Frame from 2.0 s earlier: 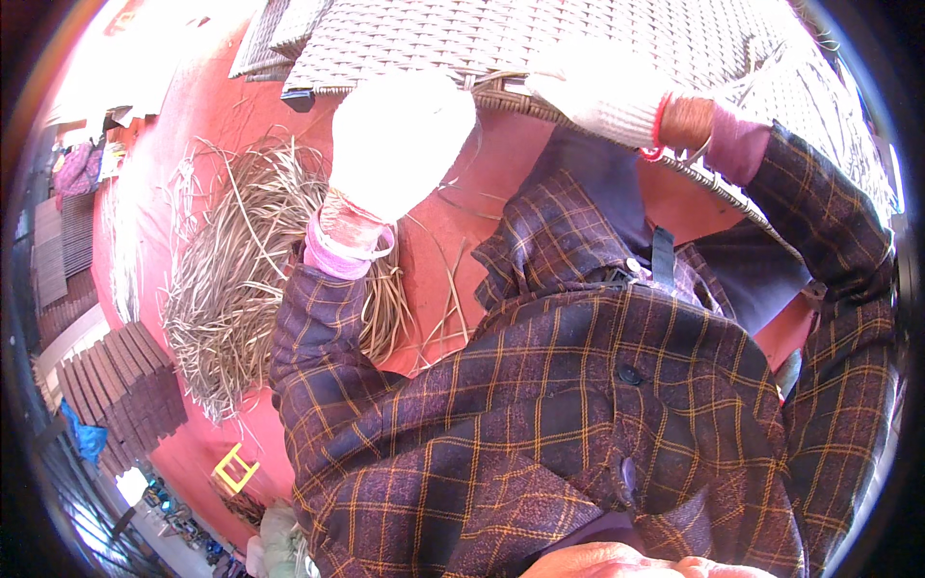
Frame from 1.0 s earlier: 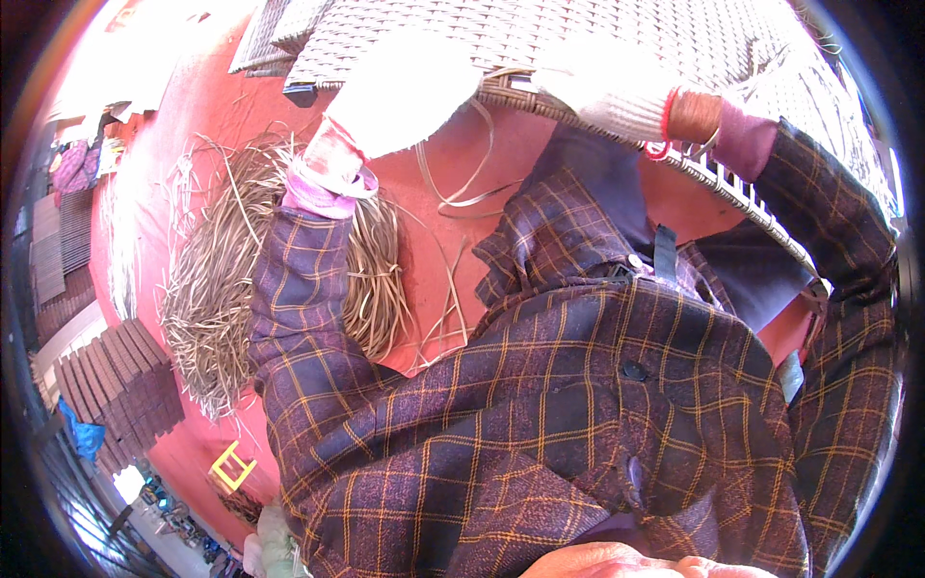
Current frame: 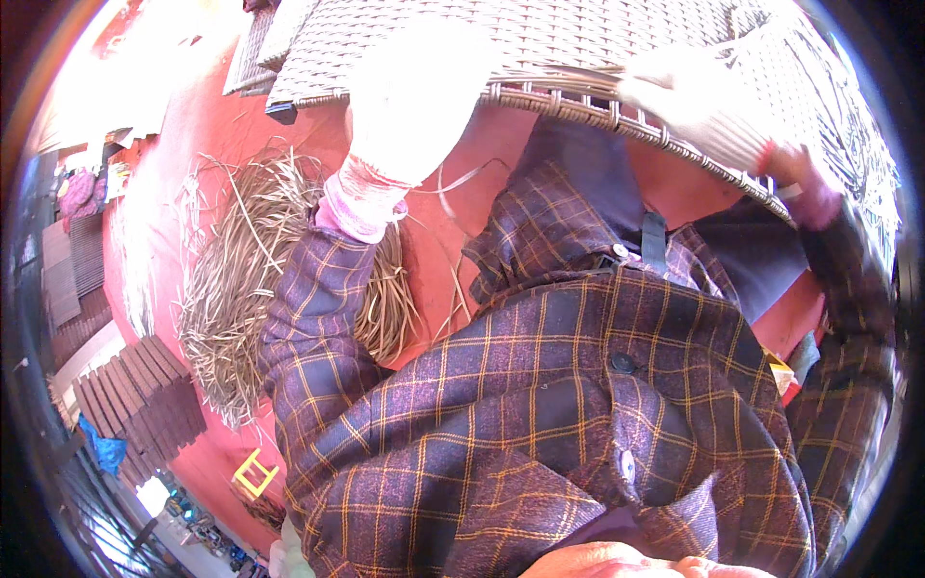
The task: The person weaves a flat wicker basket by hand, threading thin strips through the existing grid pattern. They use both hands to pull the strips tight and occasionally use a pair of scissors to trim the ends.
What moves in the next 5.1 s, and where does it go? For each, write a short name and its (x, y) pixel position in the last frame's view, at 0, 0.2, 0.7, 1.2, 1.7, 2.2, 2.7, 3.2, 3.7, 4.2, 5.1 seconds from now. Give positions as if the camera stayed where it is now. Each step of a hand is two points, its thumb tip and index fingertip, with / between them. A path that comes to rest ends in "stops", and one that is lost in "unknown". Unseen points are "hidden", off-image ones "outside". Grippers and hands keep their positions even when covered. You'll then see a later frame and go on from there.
red-handled scissors: (636, 94) (692, 131) (631, 101) (567, 88) (551, 82) (684, 126) (637, 98) (597, 90) (581, 82) (577, 87) (718, 105)
long thin wicker strip: (455, 181) (463, 177) (443, 147) (445, 157) (458, 181) (370, 100) (457, 181) (461, 177) (467, 170) (347, 113) (386, 87)
left hand: (469, 74)/(478, 47) (551, 109)/(581, 78) (409, 94)/(441, 71) (417, 99)/(446, 76) (508, 85)/(507, 68) (580, 119)/(614, 102) (484, 94)/(507, 81) (520, 90)/(515, 79) (523, 83)/(520, 71) (544, 103)/(532, 95) (597, 125)/(612, 121)
right hand: (625, 91)/(627, 85) (703, 147)/(716, 184) (641, 127)/(628, 102) (579, 96)/(583, 83) (556, 86)/(548, 62) (695, 148)/(697, 162) (649, 116)/(654, 107) (603, 103)/(612, 97) (595, 96)/(603, 93) (584, 102)/(590, 92) (723, 110)/(711, 128)

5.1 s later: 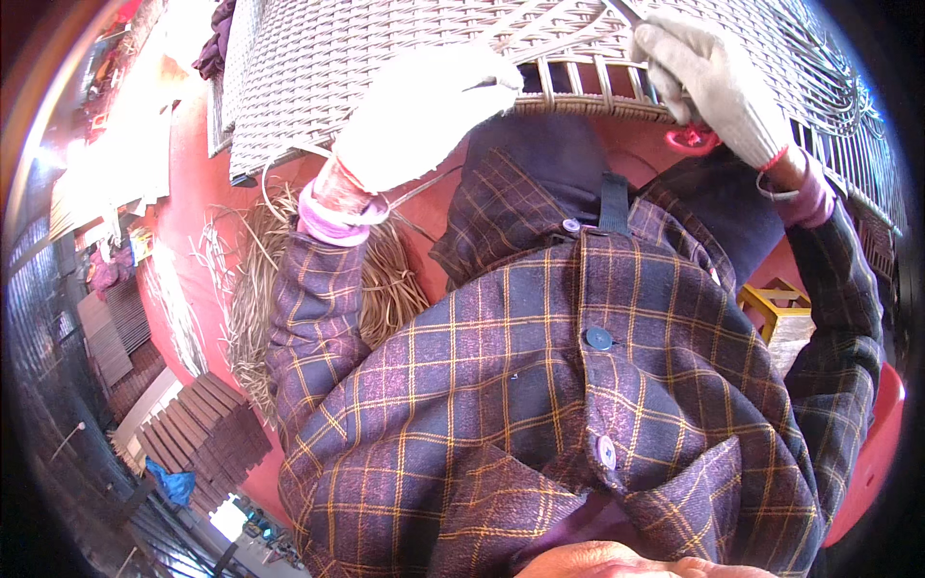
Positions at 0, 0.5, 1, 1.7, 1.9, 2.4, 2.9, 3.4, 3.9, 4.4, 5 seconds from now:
red-handled scissors: (642, 32) (684, 102) (620, 86) (554, 67) (538, 69) (646, 87) outside stops
left hand: (494, 107)/(513, 95) (615, 95)/(604, 87) (453, 110)/(474, 87) (481, 106)/(486, 96) (506, 103)/(498, 96) (453, 109)/(464, 93) (445, 110)/(469, 84) (470, 100)/(472, 99) (610, 76)/(621, 66) (524, 84)/(516, 79) (572, 79)/(564, 64)
right hand: (640, 36)/(638, 62) (681, 22)/(656, 40) (628, 91)/(642, 89) (563, 77)/(568, 67) (540, 82)/(546, 63) (640, 107)/(653, 83) (556, 87)/(531, 63) (545, 84)/(550, 86) (684, 86)/(682, 87) (590, 96)/(585, 110) (592, 84)/(592, 100)

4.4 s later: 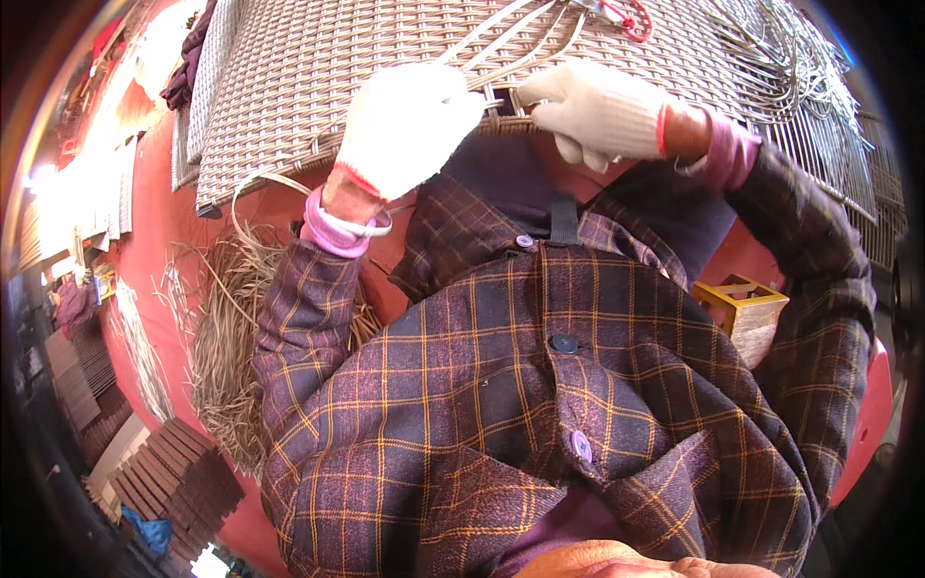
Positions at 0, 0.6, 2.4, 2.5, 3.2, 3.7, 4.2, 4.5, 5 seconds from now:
long thin wicker strip: (260, 176) (260, 175) (261, 178) (261, 179) (253, 185) (246, 186) (177, 237) (119, 255) (125, 187)
left hand: (475, 111)/(468, 107) (518, 104)/(511, 91) (427, 86)/(423, 69) (427, 84)/(422, 66) (438, 93)/(428, 69) (251, 210)/(232, 203) (109, 280)/(101, 270) (63, 288)/(54, 279) (84, 259)/(76, 234)
right hand: (535, 119)/(531, 132) (537, 107)/(537, 122) (518, 122)/(537, 139) (533, 131)/(547, 144) (756, 103)/(759, 94) (561, 95)/(557, 82) (557, 85)/(554, 74) (552, 77)/(549, 66) (185, 204)/(166, 175)

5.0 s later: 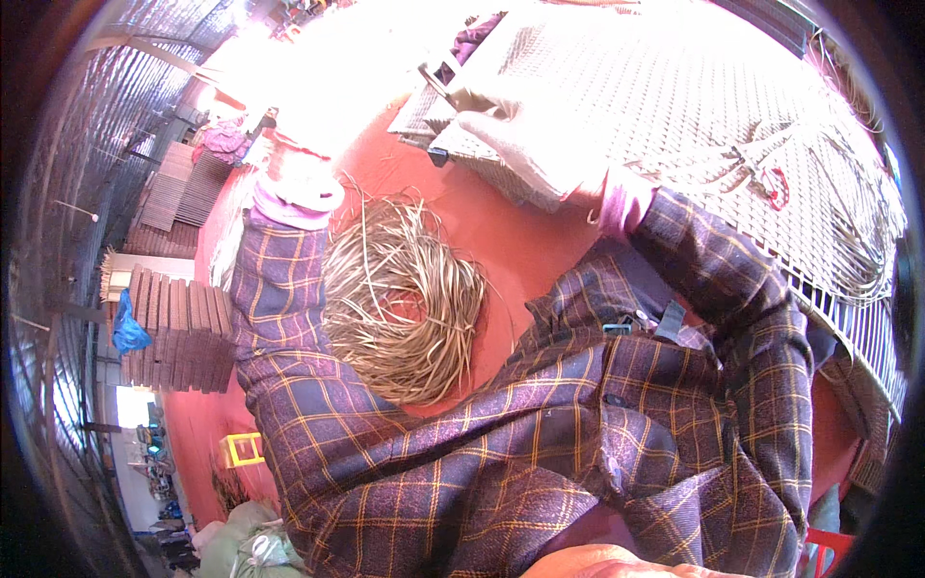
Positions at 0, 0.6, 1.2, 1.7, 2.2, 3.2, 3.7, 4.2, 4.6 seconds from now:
long thin wicker strip: (431, 78) (519, 68) (515, 62) (527, 71) (574, 77) (512, 146) (432, 116) (404, 182) (388, 162)
left hand: (373, 82)/(375, 65) (399, 81)/(404, 65) (441, 58)/(435, 41) (440, 58)/(439, 50) (482, 129)/(487, 120) (422, 114)/(418, 112) (454, 191)/(468, 185) (576, 178)/(595, 187) (608, 211)/(599, 171)
right hand: (466, 122)/(456, 98) (595, 98)/(583, 117) (601, 110)/(580, 127) (608, 112)/(587, 116) (660, 129)/(636, 131) (711, 172)/(696, 155) (718, 234)/(722, 227) (679, 223)/(684, 240) (783, 288)/(786, 284)

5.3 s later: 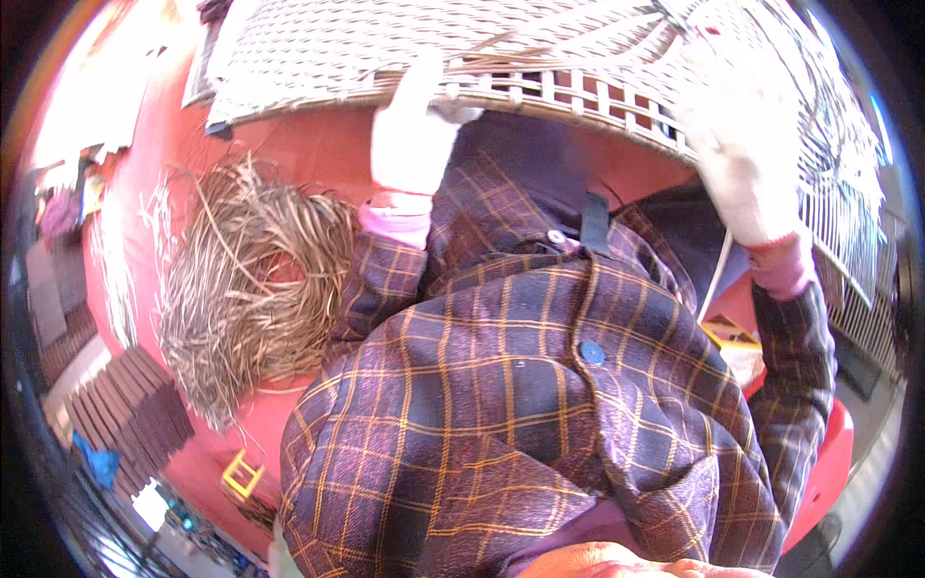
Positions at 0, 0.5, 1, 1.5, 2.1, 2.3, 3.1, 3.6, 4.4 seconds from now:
long thin wicker strip: (679, 137) (643, 109) (624, 104) (670, 114) (540, 71) (541, 80) (635, 142) (545, 109) (274, 107)
large woven wicker panel: (593, 29) (593, 29) (593, 29) (606, 39) (522, 25) (510, 32) (544, 25) stops
left hand: (471, 107)/(439, 58) (468, 106)/(436, 57) (461, 94)/(431, 48) (461, 86)/(430, 41) (275, 54)/(302, 35) (259, 73)/(294, 67) (479, 102)/(537, 82) (372, 146)/(402, 130) (486, 134)/(512, 105)
right hand: (693, 136)/(692, 106) (667, 117)/(675, 117) (709, 157)/(703, 146) (792, 156)/(782, 147) (644, 130)/(644, 134) (636, 133)/(633, 138) (684, 189)/(679, 182) (757, 154)/(753, 148) (686, 156)/(683, 152)

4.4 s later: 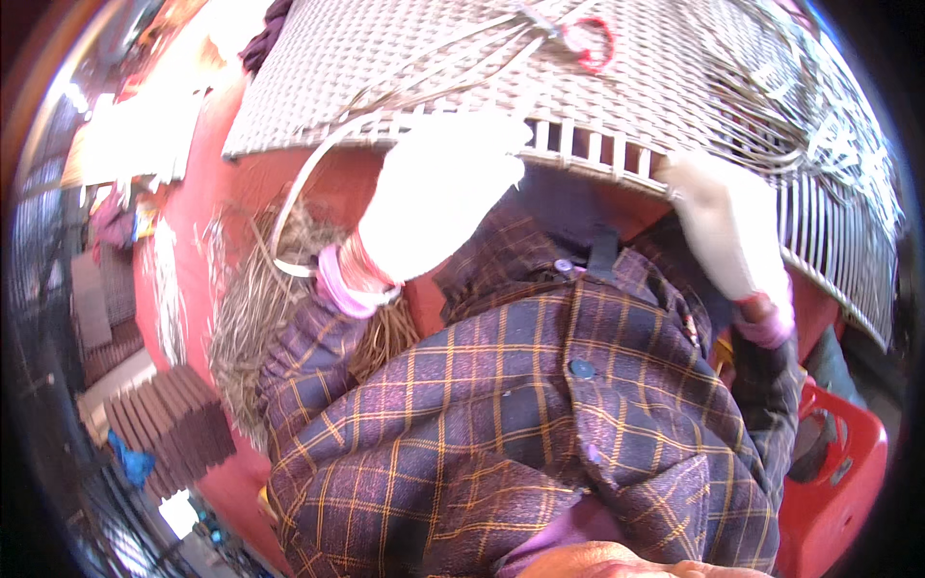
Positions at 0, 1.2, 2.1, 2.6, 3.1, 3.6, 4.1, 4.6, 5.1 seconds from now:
long thin wicker strip: (311, 166) (430, 352) (265, 366) (455, 151) (456, 195) (521, 119) (451, 211) (452, 213) (448, 205)
left hand: (489, 181)/(508, 152) (510, 156)/(524, 140) (479, 179)/(487, 168) (445, 146)/(457, 129) (468, 128)/(478, 113) (511, 111)/(514, 92) (503, 143)/(520, 127) (516, 132)/(541, 108) (535, 132)/(560, 120)
right hand: (675, 178)/(676, 174) (589, 168)/(586, 162) (375, 105)/(375, 96) (527, 145)/(509, 145) (517, 146)/(515, 148) (581, 112)/(589, 130) (555, 139)/(555, 156) (565, 117)/(563, 131) (632, 166)/(612, 160)

